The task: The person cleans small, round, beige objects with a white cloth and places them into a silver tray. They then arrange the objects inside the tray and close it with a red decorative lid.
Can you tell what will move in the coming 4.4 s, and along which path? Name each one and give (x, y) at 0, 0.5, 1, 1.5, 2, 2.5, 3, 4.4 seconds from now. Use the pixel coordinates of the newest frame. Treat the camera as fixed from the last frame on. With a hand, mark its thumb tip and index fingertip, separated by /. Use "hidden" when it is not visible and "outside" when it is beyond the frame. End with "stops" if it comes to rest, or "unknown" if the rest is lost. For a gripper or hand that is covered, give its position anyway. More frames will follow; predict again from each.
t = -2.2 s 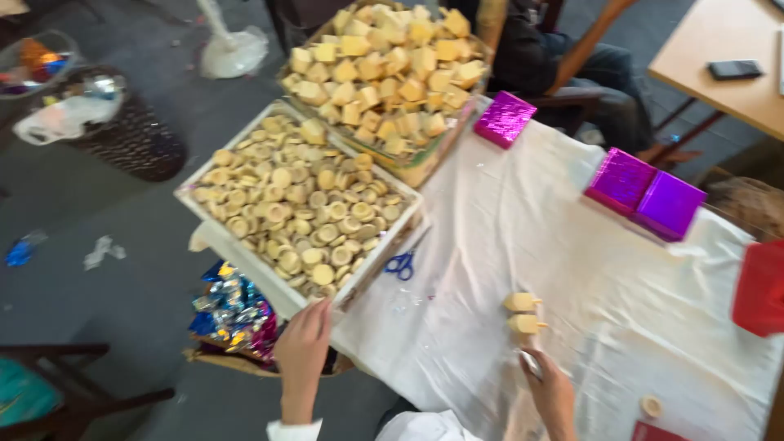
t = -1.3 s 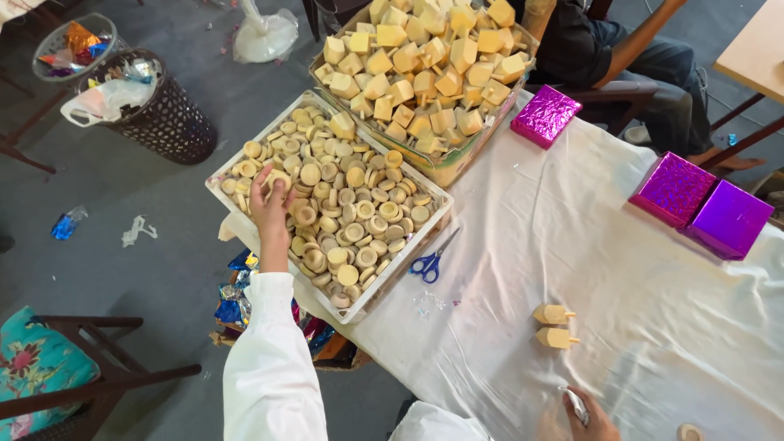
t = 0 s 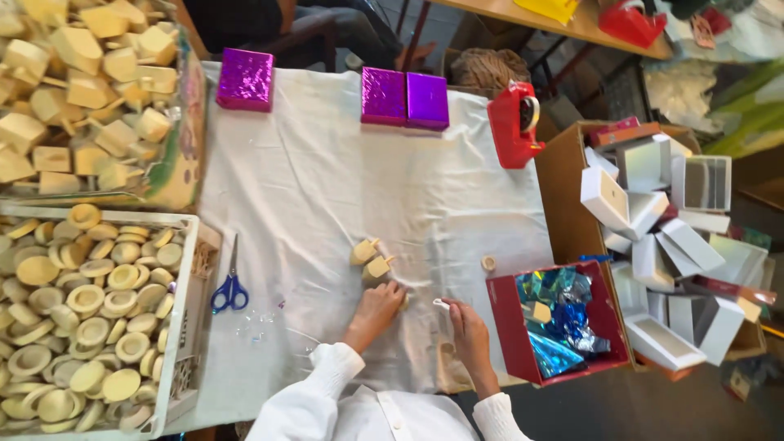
white cloth: (441, 304) (428, 287) (415, 304) (413, 293) (410, 289) (429, 289) (420, 307) (415, 302)
round beige wooden disc: (278, 300) (413, 299) (414, 293) (412, 287) (409, 290) (406, 293) (410, 289) (411, 289)
left hand: (397, 308)/(404, 291) (413, 312)/(405, 290) (408, 306)/(407, 287) (407, 304)/(405, 283) (408, 303)/(403, 283) (414, 303)/(396, 281) (409, 300)/(407, 283) (405, 301)/(405, 279)
right hand: (452, 307)/(445, 300) (425, 295)/(430, 280) (421, 315)/(416, 300) (411, 309)/(411, 288) (413, 303)/(412, 283) (432, 295)/(428, 279) (422, 315)/(420, 298) (416, 318)/(413, 297)

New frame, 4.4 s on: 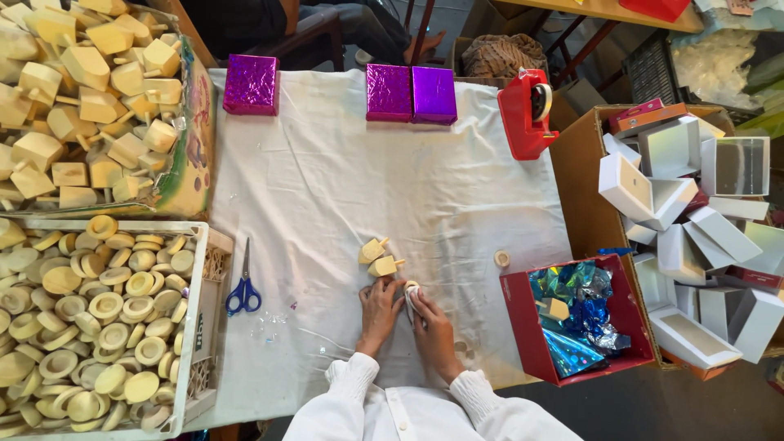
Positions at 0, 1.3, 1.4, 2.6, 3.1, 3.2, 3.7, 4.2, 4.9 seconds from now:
white cloth: (414, 299) (433, 290) (436, 289) (430, 296) (437, 286) (432, 284) (431, 288) (430, 285) (439, 294)
round beige wooden disc: (410, 287) (425, 284) (427, 284) (420, 274) (420, 278) (416, 275) (419, 279) (419, 283) (432, 285)
left hand: (405, 298)/(403, 277) (428, 297)/(423, 273) (434, 299)/(427, 271) (424, 289)/(419, 259) (424, 289)/(413, 269) (422, 289)/(407, 266) (423, 299)/(418, 263) (428, 293)/(406, 257) (435, 298)/(422, 271)
right hand: (416, 315)/(412, 295) (435, 275)/(426, 266) (439, 270)/(426, 267) (432, 277)/(417, 266) (439, 271)/(438, 261) (443, 271)/(430, 259) (430, 274)/(418, 277) (436, 274)/(424, 269) (440, 275)/(428, 273)

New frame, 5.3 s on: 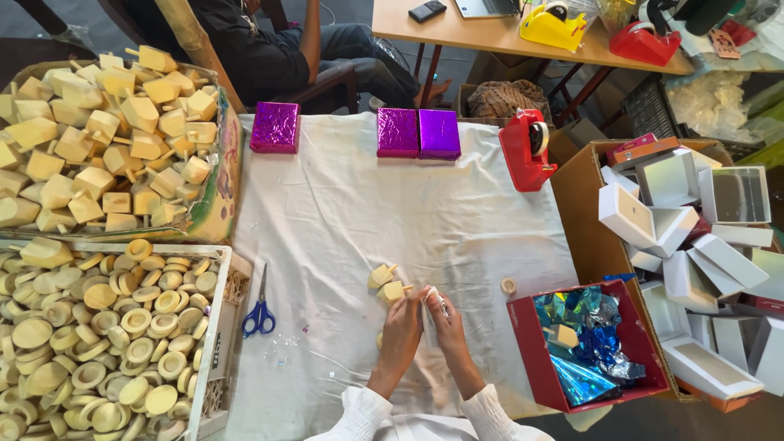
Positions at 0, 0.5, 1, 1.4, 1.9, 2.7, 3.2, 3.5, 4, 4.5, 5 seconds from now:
white cloth: (437, 304) (433, 317) (435, 306) (433, 319) (438, 290) (427, 305) (424, 295) (424, 301) (434, 315) stops
round beige wooden disc: (381, 341) (381, 341) hidden hidden hidden hidden hidden hidden (429, 312) (429, 306) (429, 301)
left hand: (423, 312)/(425, 289) (422, 314)/(423, 291) (427, 316)/(416, 300) (426, 322)/(418, 299) (400, 343)/(397, 320) (416, 317)/(419, 291) (417, 312)/(412, 289) (417, 318)/(411, 284) (433, 324)/(423, 301) (425, 319)/(418, 291) (426, 326)/(418, 300)
right hand: (433, 299)/(426, 292) (433, 301)/(422, 298) (431, 301)/(427, 296) (436, 300)/(424, 307) (424, 288)/(432, 286) (427, 301)/(423, 292) (426, 287)/(420, 290) (422, 295)/(413, 291) (440, 302)/(428, 298) (431, 294)/(420, 297) (431, 300)/(422, 312)

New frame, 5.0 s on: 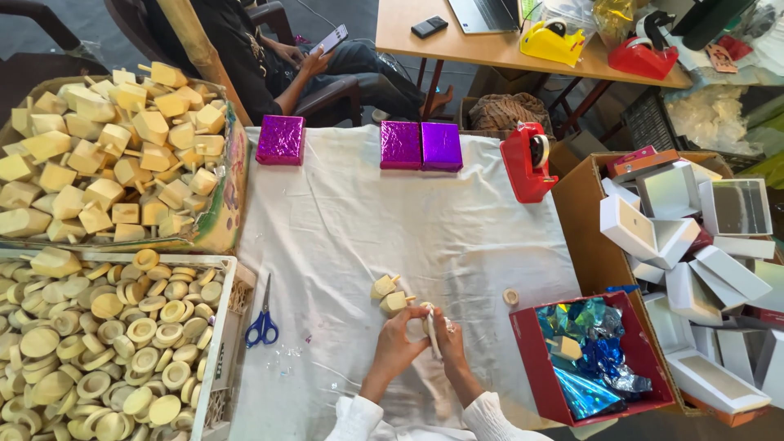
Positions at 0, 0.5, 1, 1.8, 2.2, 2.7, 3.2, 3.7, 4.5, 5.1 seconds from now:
white cloth: (434, 328) (431, 311) (442, 319) (444, 310) (442, 319) (438, 317) (434, 314) (441, 313) (432, 326) (431, 319)
round beige wooden disc: (433, 310) (433, 305) (428, 313) (427, 321) (424, 309) (430, 316) (427, 311) (417, 310) (420, 317) (419, 317)
left hand: (431, 336)/(423, 309) (423, 321)/(417, 297) (432, 326)/(416, 304) (435, 334)/(429, 303) (427, 320)/(423, 293) (432, 330)/(430, 298) (428, 327)/(426, 299) (425, 321)/(412, 300) (426, 329)/(417, 308) (415, 331)/(420, 309)
right hand: (436, 310)/(426, 322) (442, 305)/(424, 303) (440, 301)/(428, 305) (430, 305)/(433, 310) (464, 304)/(436, 303) (446, 304)/(436, 306) (445, 303)/(430, 303) (434, 309)/(438, 310) (436, 309)/(425, 312) (416, 322)/(421, 309)

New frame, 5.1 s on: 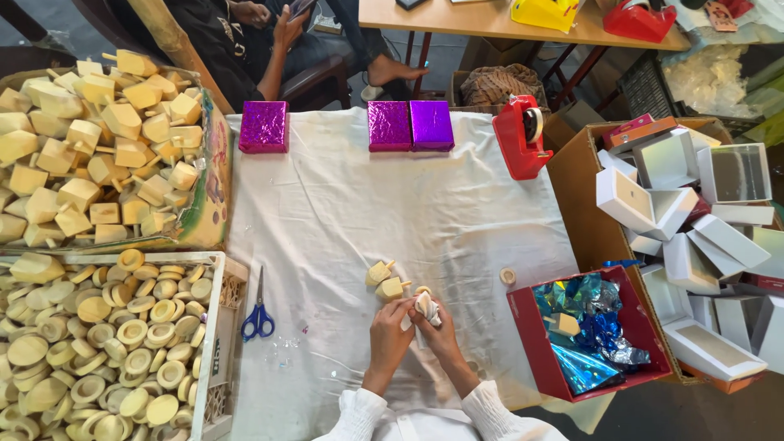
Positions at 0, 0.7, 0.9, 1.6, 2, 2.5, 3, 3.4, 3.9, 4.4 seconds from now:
white cloth: (428, 307) (465, 307) (454, 312) (432, 321) (437, 321) (436, 317) (437, 319) (444, 316) (429, 329) (421, 326)
left hand: (412, 321)/(415, 299) (420, 321)/(412, 298) (411, 314)/(406, 292) (407, 297)/(374, 255) (402, 293)/(384, 251) (398, 298)/(387, 255) (399, 301)/(386, 258) (416, 323)/(402, 302) (419, 324)/(417, 313) (407, 333)/(405, 324)
right hand: (413, 312)/(417, 299) (461, 300)/(456, 299) (450, 305)/(446, 303) (431, 328)/(431, 304) (431, 330)/(432, 307) (432, 325)/(434, 304) (431, 326)/(434, 306) (435, 324)/(451, 309) (442, 322)/(430, 316) (435, 327)/(431, 318)

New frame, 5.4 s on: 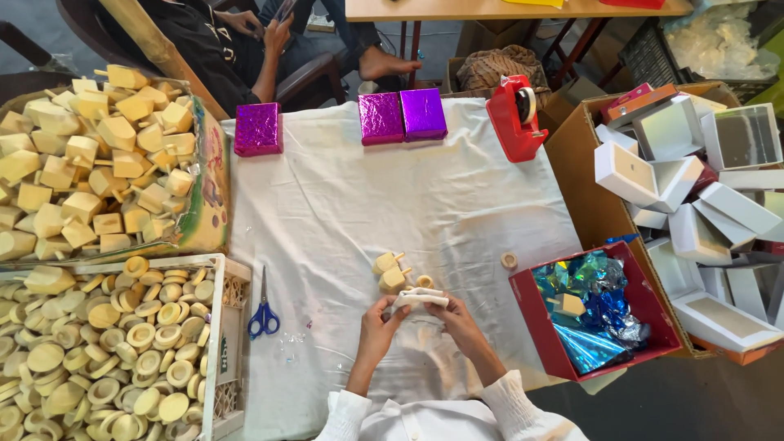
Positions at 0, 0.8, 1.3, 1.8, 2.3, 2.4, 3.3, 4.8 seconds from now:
white cloth: (420, 299) (400, 296) (440, 302) (665, 329) (770, 308) (767, 302) hidden (431, 297)
silver-white box tray: (775, 300) (775, 300) (775, 300) (775, 300) outside (783, 273) hidden (423, 314)
left hand: (410, 308)/(407, 303) (398, 308)/(381, 296) (434, 319)/(435, 311) (395, 348)/(396, 342) (472, 328)/(469, 324) (473, 330)/(470, 326) (396, 351)/(384, 335) (418, 331)/(393, 305)
right hand: (429, 304)/(424, 297) (426, 308)/(427, 290) (448, 308)/(440, 297) (678, 329)/(677, 318) (755, 292)/outside (749, 288)/outside unknown

